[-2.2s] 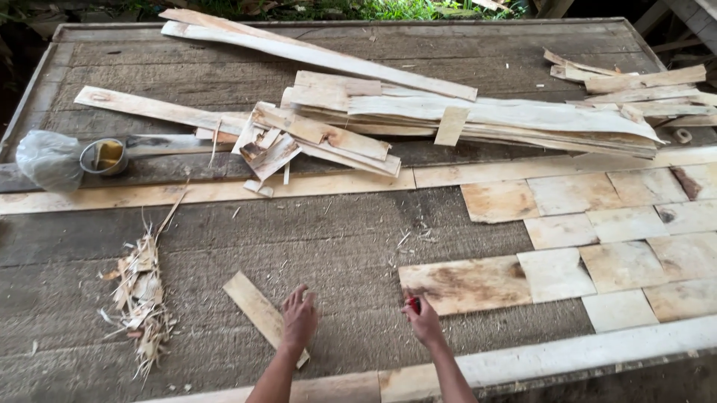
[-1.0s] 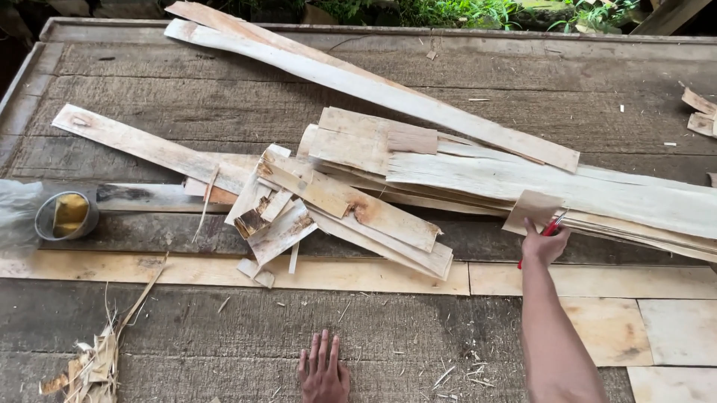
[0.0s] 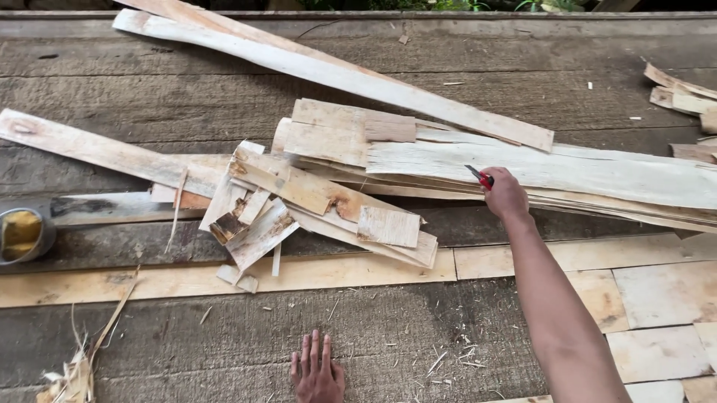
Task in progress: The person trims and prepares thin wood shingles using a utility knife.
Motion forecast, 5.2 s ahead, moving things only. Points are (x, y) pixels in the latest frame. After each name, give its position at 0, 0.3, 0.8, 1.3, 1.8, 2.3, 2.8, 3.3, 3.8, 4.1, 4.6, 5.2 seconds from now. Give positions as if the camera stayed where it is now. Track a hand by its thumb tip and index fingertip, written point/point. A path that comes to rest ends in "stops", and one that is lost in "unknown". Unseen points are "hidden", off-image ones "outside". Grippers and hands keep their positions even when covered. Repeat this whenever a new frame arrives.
red utility knife: (486, 180) (490, 181) (517, 143) (505, 153) (498, 231) (530, 227) (514, 155) (490, 171) (484, 177) (509, 147) (511, 153) (425, 286)
long white veneer sheet with split end: (566, 170) (566, 173) (564, 151) (567, 158) (574, 196) (568, 191) (544, 132) (535, 148) (535, 148) (532, 136) (529, 142) (529, 142)
long tan veneer sheet: hidden hidden (613, 176) (613, 176) (613, 176) (613, 176) (613, 176) (613, 176) (550, 171) (541, 149) (537, 167) (535, 179)
long gray-stained veneer sheet: hidden hidden hidden hidden hidden hidden hidden hidden hidden (510, 172) (522, 191) (506, 314)
left hand: (336, 362)/(327, 336) (335, 362)/(327, 336) (335, 361)/(326, 335) (335, 362)/(327, 336) (337, 361)/(327, 334) (335, 359)/(327, 334) (336, 360)/(328, 335) (335, 361)/(327, 335) (337, 363)/(327, 336) (338, 363)/(327, 335) (337, 362)/(328, 335) outside
right hand: (483, 189)/(481, 175) (504, 184)/(488, 177) (519, 140)/(515, 137) (497, 158)/(498, 157) (492, 240)/(484, 216) (518, 212)/(524, 214) (501, 134)/(509, 144) (474, 187)/(485, 165) (488, 177)/(490, 171) (511, 148)/(512, 146) (506, 158)/(513, 154) (431, 291)/(427, 292)

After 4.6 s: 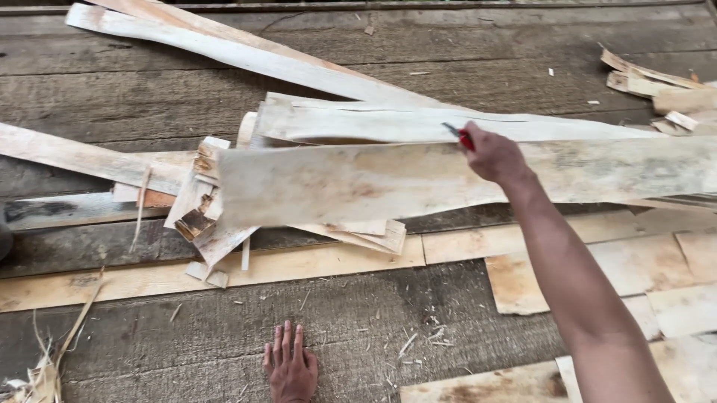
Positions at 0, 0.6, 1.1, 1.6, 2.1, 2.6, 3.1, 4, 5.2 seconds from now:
red utility knife: (465, 139) (383, 272) outside outside outside outside outside outside outside
long gray-stained veneer sheet: (476, 176) (459, 292) (411, 389) outside outside outside outside outside outside
left hand: (310, 352)/(299, 327) (330, 400)/outside outside outside outside outside outside outside outside
right hand: (460, 144)/(467, 140) (388, 276)/(386, 277) outside outside outside outside outside outside outside

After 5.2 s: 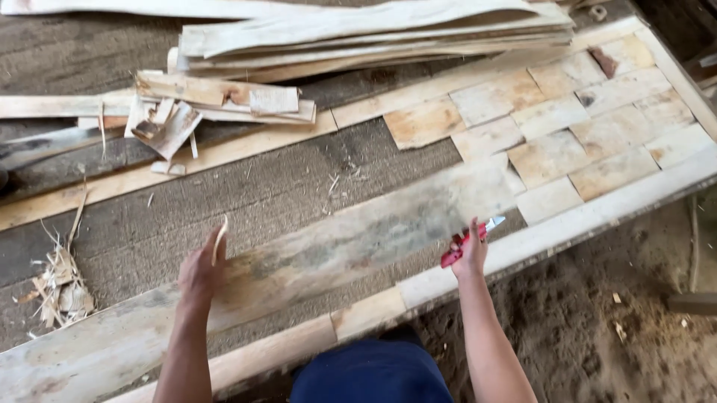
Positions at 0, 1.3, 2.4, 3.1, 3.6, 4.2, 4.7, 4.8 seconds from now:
red utility knife: (470, 241) (448, 204) (402, 201) (366, 190) (369, 187) (366, 191) (371, 204) (371, 207)
long gray-stained veneer sheet: (269, 272) (259, 241) (235, 250) (247, 249) stops
short narrow wooden slat: (220, 241) (241, 198) (301, 215) (299, 221) stops
left hand: (228, 239)/(227, 229) (240, 216)/(230, 191) (324, 217)/(302, 208) (321, 222)/(299, 217) stops
right hand: (475, 219)/(467, 229) (434, 192)/(445, 197) (395, 202)/(399, 200) (363, 199)/(370, 206) (364, 194)/(372, 200) (361, 199)/(369, 206) (370, 214)/(375, 221) (371, 217)/(376, 223)

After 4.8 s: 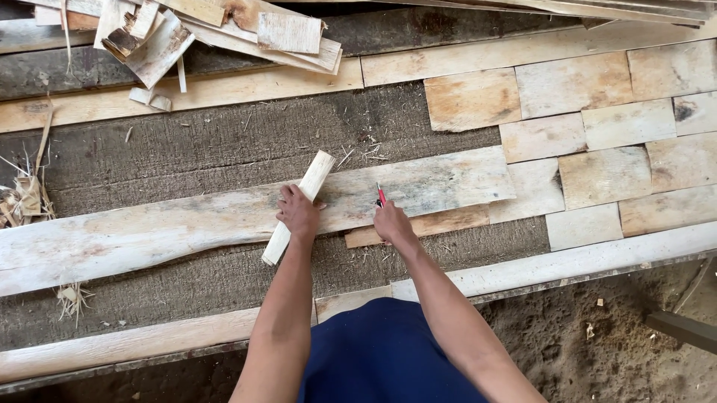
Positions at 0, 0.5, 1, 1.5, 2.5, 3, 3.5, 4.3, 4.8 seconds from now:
red utility knife: (381, 199) (386, 222) (410, 242) (448, 227) (442, 228) (446, 257) (459, 261) (472, 244) (401, 239)
long gray-stained veneer sheet: (235, 217) (235, 217) (235, 217) (235, 217) (256, 222) (265, 223) (280, 225) (288, 222) (163, 250)
short narrow wooden slat: (298, 207) (298, 206) (298, 209) (304, 203) (264, 226) (184, 272) (175, 250) (186, 222) (83, 256)
left hand: (322, 204)/(298, 196) (321, 205)/(297, 195) (322, 205)/(298, 195) (324, 205)/(316, 185) (275, 230)/(271, 202) (202, 272)/(184, 247) (190, 251)/(176, 227) (217, 226)/(206, 195) (122, 254)/(105, 220)
right hand: (377, 213)/(382, 218) (378, 237)/(384, 243) (403, 236)/(402, 245) (433, 220)/(436, 221) (431, 213)/(439, 222) (444, 237)/(447, 238) (458, 244)/(462, 234) (464, 228)/(479, 226) (384, 223)/(397, 224)

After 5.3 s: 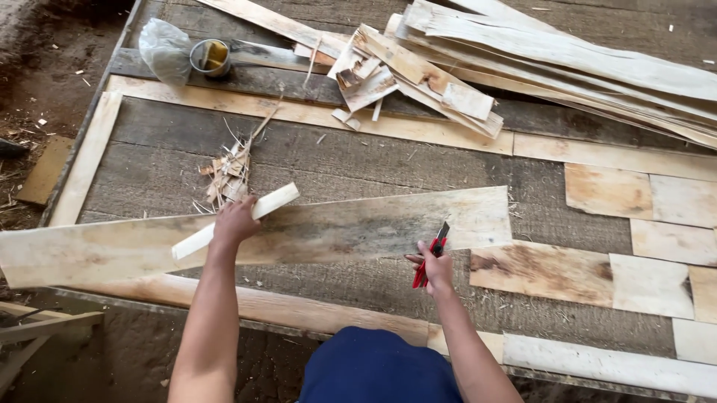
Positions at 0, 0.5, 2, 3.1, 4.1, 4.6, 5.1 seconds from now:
red utility knife: (432, 253) (418, 241) (377, 266) (384, 264) (373, 260) stops
long gray-stained veneer sheet: (263, 234) (237, 237) (228, 234) stops
short narrow wooden slat: (235, 222) (251, 216) (349, 228) (325, 279) (347, 225) stops
left hand: (260, 223)/(258, 203) (262, 219)/(262, 203) (349, 240)/(335, 225) (301, 278)/(317, 271) (354, 246)/(343, 220) stops
right hand: (419, 242)/(424, 249) (404, 234)/(411, 239) (360, 264)/(366, 262) (369, 282)/(372, 275) (360, 263)/(364, 259) stops

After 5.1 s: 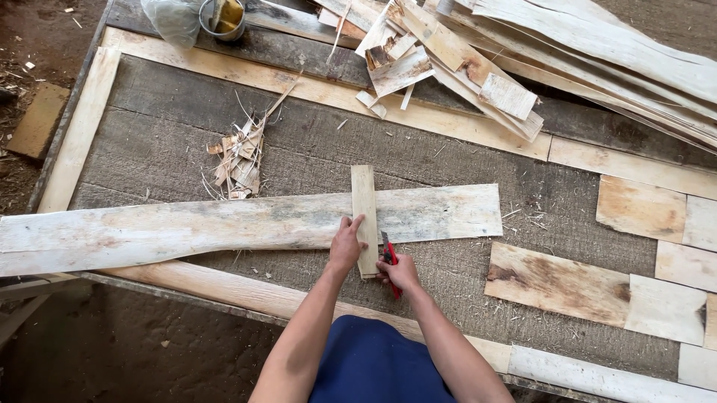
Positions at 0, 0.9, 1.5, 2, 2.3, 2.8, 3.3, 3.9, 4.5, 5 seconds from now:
red utility knife: (390, 262) (391, 261) (391, 264) (403, 290) (409, 301) (417, 265) (387, 211) (375, 203) (372, 215) (378, 257)
right hand: (377, 262)/(379, 260) (378, 262)/(380, 259) (377, 262)/(380, 262) (393, 288)/(392, 293) (399, 298)/(398, 295) (410, 268)/(412, 267) (380, 220)/(384, 223) (367, 211)/(374, 215) (362, 229)/(370, 227) (372, 271)/(376, 270)

